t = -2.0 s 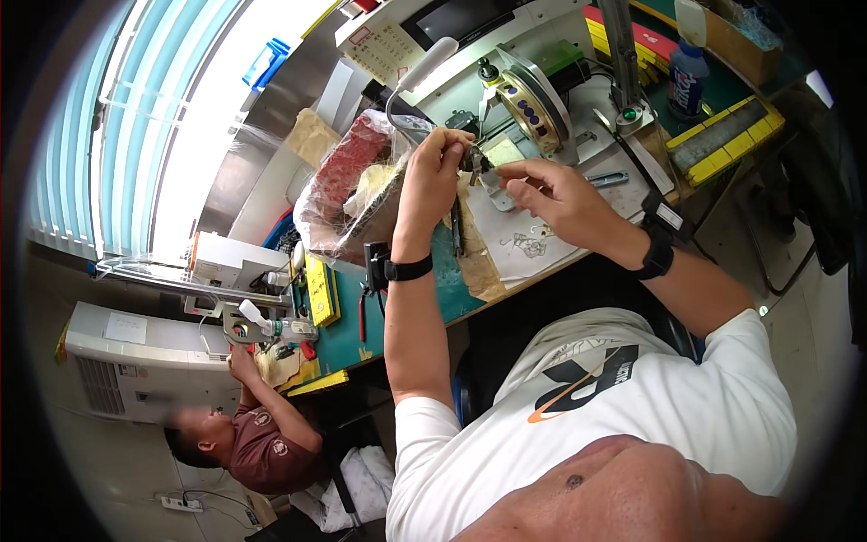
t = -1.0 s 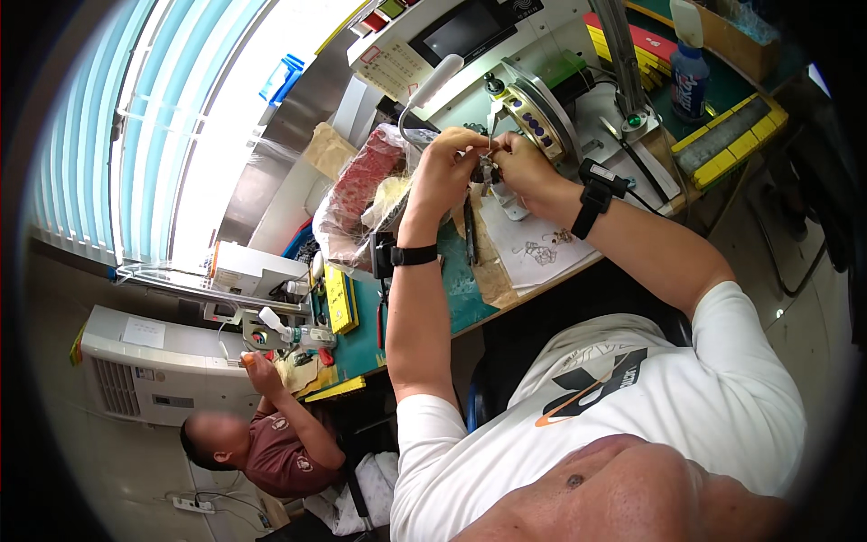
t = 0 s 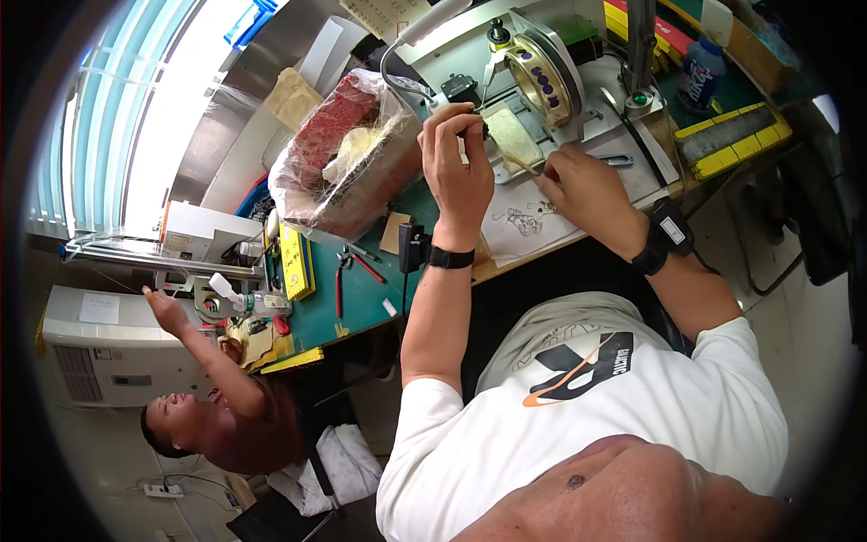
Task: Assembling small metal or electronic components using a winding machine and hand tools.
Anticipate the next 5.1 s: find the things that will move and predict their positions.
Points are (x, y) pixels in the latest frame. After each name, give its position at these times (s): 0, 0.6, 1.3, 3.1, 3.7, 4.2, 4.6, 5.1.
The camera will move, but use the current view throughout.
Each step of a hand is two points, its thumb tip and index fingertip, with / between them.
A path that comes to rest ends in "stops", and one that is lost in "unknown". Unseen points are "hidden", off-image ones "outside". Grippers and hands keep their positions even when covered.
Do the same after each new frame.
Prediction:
right hand: (545, 181)/(557, 176) (548, 163)/(558, 169) (549, 162)/(557, 157) (658, 53)/(646, 53) (660, 86)/(657, 84) stops

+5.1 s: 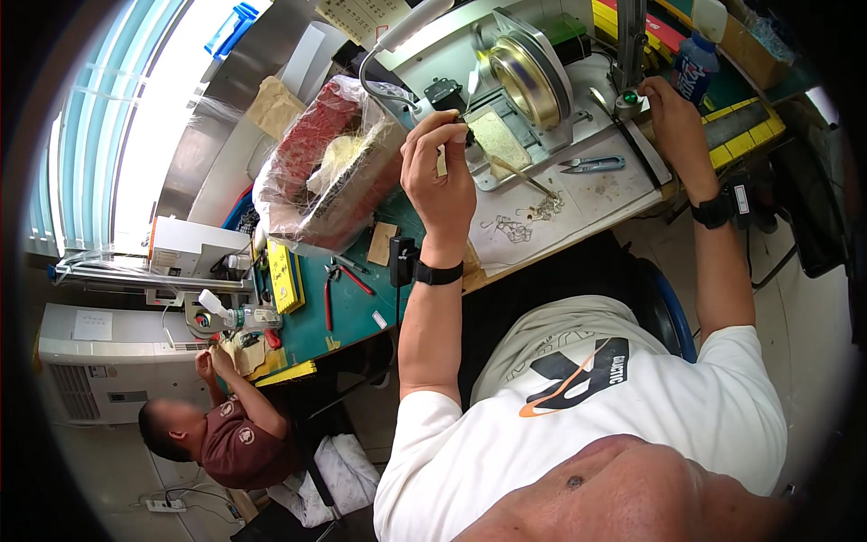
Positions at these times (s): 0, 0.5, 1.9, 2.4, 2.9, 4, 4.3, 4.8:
blue-grey thread snips: (595, 165) (595, 165) (575, 163) (560, 153) (527, 169) (504, 173) (501, 177) (502, 167)
left hand: (458, 131)/(461, 127) (457, 131)/(461, 126) (446, 121)/(447, 119) (441, 130)/(441, 125) (446, 130)/(446, 128) (444, 130)/(444, 133) (443, 132)/(443, 134) (454, 129)/(453, 129)
right hand: (648, 89)/(645, 85) (678, 79)/(679, 60) (595, 169)/(589, 154) (568, 160)/(555, 163) (536, 168)/(520, 198) (511, 155)/(487, 195) (508, 157)/(485, 195) (501, 141)/(485, 174)

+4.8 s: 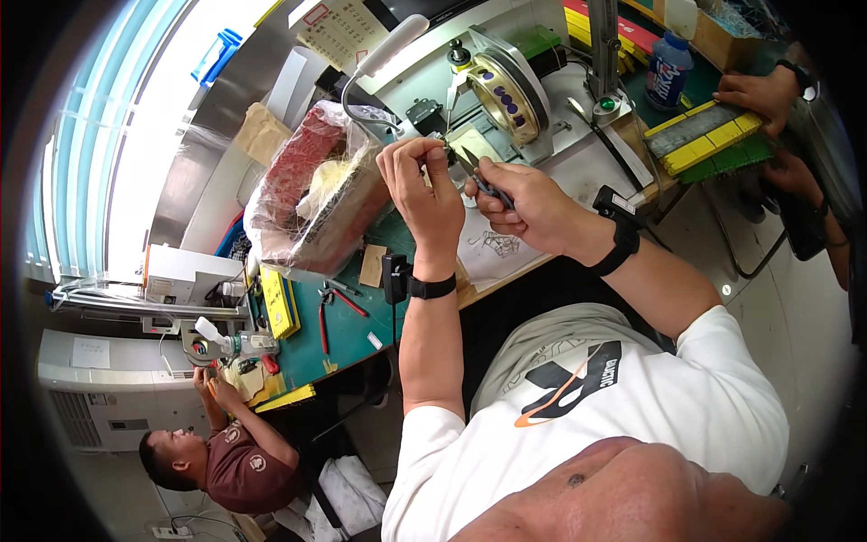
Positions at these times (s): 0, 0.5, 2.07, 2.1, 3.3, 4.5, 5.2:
blue-grey thread snips: (485, 183) (477, 168) (577, 175) stops
white glue bottle: (680, 16) (680, 16) (680, 16) (680, 16) (680, 16) (681, 10) (580, 159)
tiny fine-wire coil: hidden hidden (356, 164) (365, 165) (423, 181) (492, 176) (498, 176)
right hand: (483, 157)/(469, 190) (470, 142)/(463, 172) (454, 153)/(448, 146) (447, 149)/(444, 144) (449, 137)/(450, 146) (681, 11)/(696, 13) (563, 171)/(581, 136)

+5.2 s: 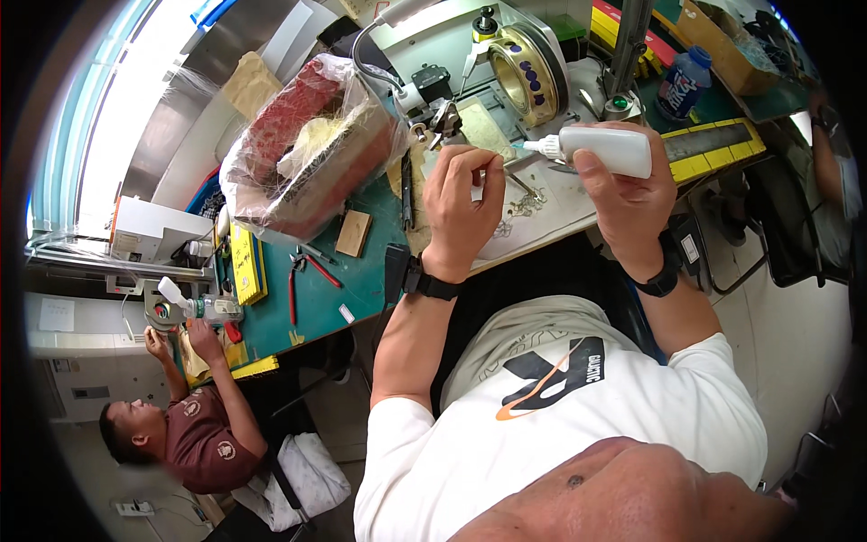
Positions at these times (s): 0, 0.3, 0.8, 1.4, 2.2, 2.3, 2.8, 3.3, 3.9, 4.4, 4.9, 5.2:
white glue bottle: (600, 149) (594, 148) (599, 146) (613, 141) (716, 23) (706, 30) stops
black-handled knife: (589, 104) (589, 104) (589, 104) (589, 104) (589, 104) (589, 104) (610, 135) (701, 121) (581, 123) (542, 142) (649, 170) (593, 140)
right hand: (575, 159)/(598, 127) (570, 157)/(593, 129) (574, 152)/(594, 129) (596, 139)/(616, 119) (703, 20)/(710, 22) (693, 29)/(704, 28) (635, 163)/(614, 148) (715, 105)/(695, 102) (559, 122)/(565, 112) (521, 150)/(530, 137) (647, 164)/(646, 165) (584, 177)/(597, 144)

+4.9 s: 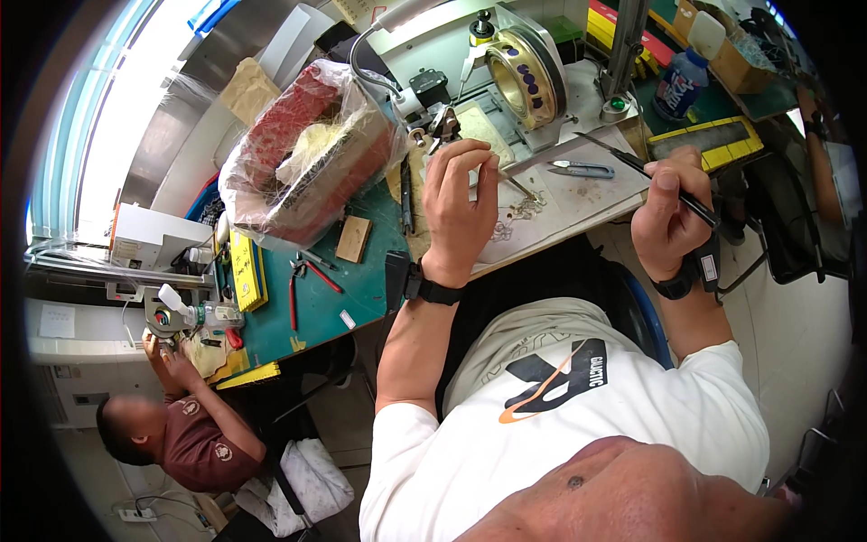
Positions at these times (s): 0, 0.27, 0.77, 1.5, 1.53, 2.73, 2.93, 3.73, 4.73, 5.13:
black-handled knife: (648, 171) (592, 142) stops
tiny fine-wire coil: (496, 153) (492, 151) (484, 150) (588, 137) (589, 136) (611, 122) (595, 124) (536, 141) hidden hidden
left hand: (491, 157)/(488, 154) (490, 155)/(486, 154) (480, 153)/(476, 152) (577, 136)/(569, 132) (579, 135)/(571, 131) (602, 118)/(601, 125) (586, 119)/(587, 124) (529, 148)/(529, 146) (605, 290)/(640, 273) (650, 341)/(723, 375)
right hand: (645, 166)/(644, 166) (582, 180)/(595, 146) (625, 62)/(612, 67) (598, 145)/(608, 132) (599, 144)/(610, 131) unknown

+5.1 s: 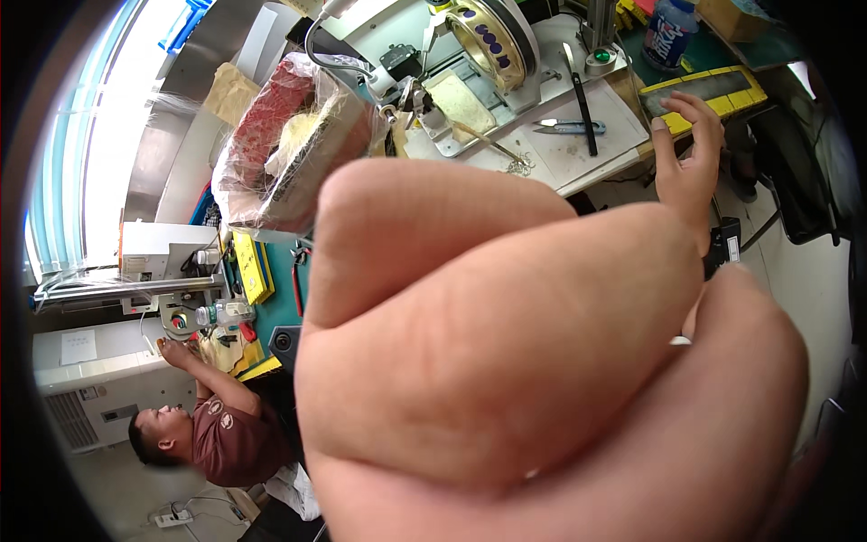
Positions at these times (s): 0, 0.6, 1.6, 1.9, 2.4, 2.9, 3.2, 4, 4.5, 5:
left hand: (620, 318)/(697, 374) (639, 288)/(685, 309) (470, 169)/(470, 164) (451, 156)/(450, 156) (443, 161)/(442, 165) (450, 162)/(449, 162) (451, 159)/(447, 157) (483, 172)/(483, 165) (488, 160)/(482, 154) (433, 73)/(424, 75)
right hand: (661, 120)/(667, 102) (596, 152)/(585, 132) (518, 192)/(500, 172) (502, 285)/(455, 280) (559, 493)/(465, 519) (659, 283)/(648, 280) (518, 172)/(508, 162) (516, 187)/(501, 172) (501, 152)/(507, 152) (464, 120)/(471, 128)

